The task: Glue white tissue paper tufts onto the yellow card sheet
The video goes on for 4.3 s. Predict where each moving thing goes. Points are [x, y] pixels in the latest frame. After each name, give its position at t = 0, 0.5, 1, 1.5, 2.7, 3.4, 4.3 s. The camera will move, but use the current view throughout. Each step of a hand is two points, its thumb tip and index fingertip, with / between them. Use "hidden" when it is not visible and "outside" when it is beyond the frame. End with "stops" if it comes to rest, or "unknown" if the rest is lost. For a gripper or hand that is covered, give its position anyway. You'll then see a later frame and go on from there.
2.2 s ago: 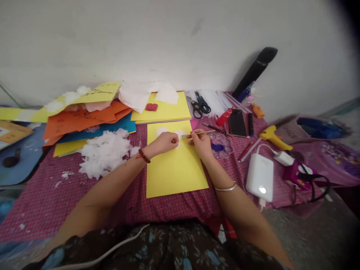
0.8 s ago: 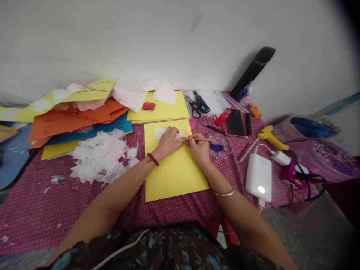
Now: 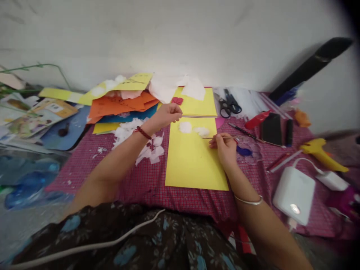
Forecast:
small white tissue piece: hidden hidden [160, 151] [155, 148] [202, 138] [203, 133] [204, 133]
left hand: [179, 118]/[180, 117] [150, 145]/[160, 141] [161, 153]/[158, 153] [153, 149]/[154, 152] [196, 138]/[200, 137] [198, 135]/[200, 135] [199, 137]/[202, 133]

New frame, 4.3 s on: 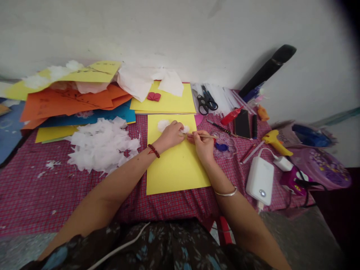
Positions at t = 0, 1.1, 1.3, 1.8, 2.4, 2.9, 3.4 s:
metal tweezers: [201, 136] [191, 142] stops
right hand: [194, 131]/[194, 134] [186, 146]/[178, 139] [187, 145]/[179, 139] [189, 143]/[182, 140] [189, 143]/[183, 140] [188, 146]/[181, 140] [188, 147]/[181, 140]

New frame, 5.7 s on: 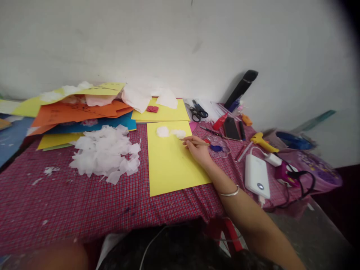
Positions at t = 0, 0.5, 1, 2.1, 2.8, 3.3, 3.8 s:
metal tweezers: [194, 141] [194, 140] [196, 139] [195, 141] [189, 136] [190, 142] [185, 166]
right hand: [187, 142]/[184, 141] [189, 138]/[188, 138] [190, 138]/[188, 137] [188, 139]/[186, 139] [184, 135]/[181, 135] [184, 142]/[181, 141] [192, 162]/[184, 155]

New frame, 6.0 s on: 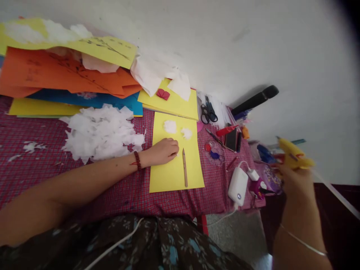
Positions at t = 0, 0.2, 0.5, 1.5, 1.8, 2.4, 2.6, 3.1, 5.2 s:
yellow hot glue gun: hidden [218, 149] [197, 143] [191, 145] [189, 146] [196, 146] [199, 147] [196, 148] hidden
left hand: [177, 153]/[174, 156] [177, 154]/[175, 156] [179, 154]/[177, 156] [236, 206]/[222, 197] [240, 200]/[226, 191] [242, 224]/[240, 223] [238, 243]/[226, 235] [224, 216]/[217, 216] [227, 123]/[221, 142]

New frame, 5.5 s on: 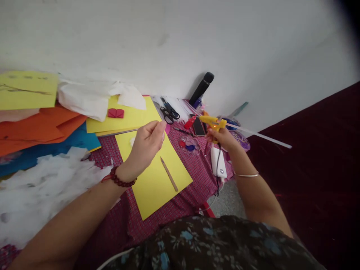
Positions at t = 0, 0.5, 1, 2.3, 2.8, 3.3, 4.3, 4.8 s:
metal tweezers: [169, 174] [169, 174] [169, 174] [179, 162] [179, 136] [177, 136] [169, 141] [165, 143]
yellow hot glue gun: [213, 122] [216, 129] [213, 132] stops
small white tissue piece: [164, 135] [167, 144] [129, 165] [89, 157] [143, 142] [156, 144] stops
left hand: [167, 122]/[161, 140] [169, 145]/[169, 150] [135, 166]/[134, 163] [84, 164]/[80, 167] [142, 145]/[142, 141] [150, 141]/[154, 144] [152, 140]/[155, 140] [147, 133]/[150, 135]
right hand: [207, 130]/[206, 130] [218, 133]/[219, 132] [217, 136]/[215, 133] [177, 167]/[173, 161] [174, 132]/[169, 136] [170, 135]/[168, 137] [161, 143]/[158, 143] [160, 144]/[157, 145]

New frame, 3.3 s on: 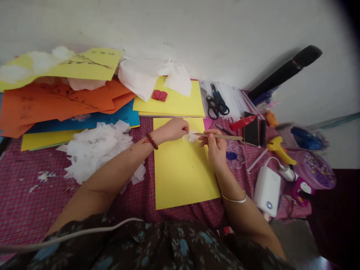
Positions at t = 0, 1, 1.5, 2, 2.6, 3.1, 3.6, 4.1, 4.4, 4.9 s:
metal tweezers: [218, 136] [206, 139] [201, 140] [227, 134] [220, 142] [223, 142] [210, 143] stops
small white tissue piece: hidden hidden hidden hidden [137, 157] [143, 171] [189, 122] [179, 128] [178, 128] [183, 136]
left hand: [184, 132]/[187, 136] [186, 131]/[190, 132] [183, 122]/[186, 125] [182, 115]/[184, 117] [129, 160]/[137, 160] [144, 168]/[144, 171] [188, 123]/[190, 119] [178, 126]/[181, 126] [178, 127]/[180, 127] [180, 133]/[183, 135]
right hand: [210, 132]/[206, 133] [196, 138]/[193, 137] [195, 138]/[191, 139] [223, 130]/[220, 132] [210, 138]/[209, 139] [214, 136]/[211, 137] [202, 140]/[196, 141] [204, 135]/[199, 136] stops

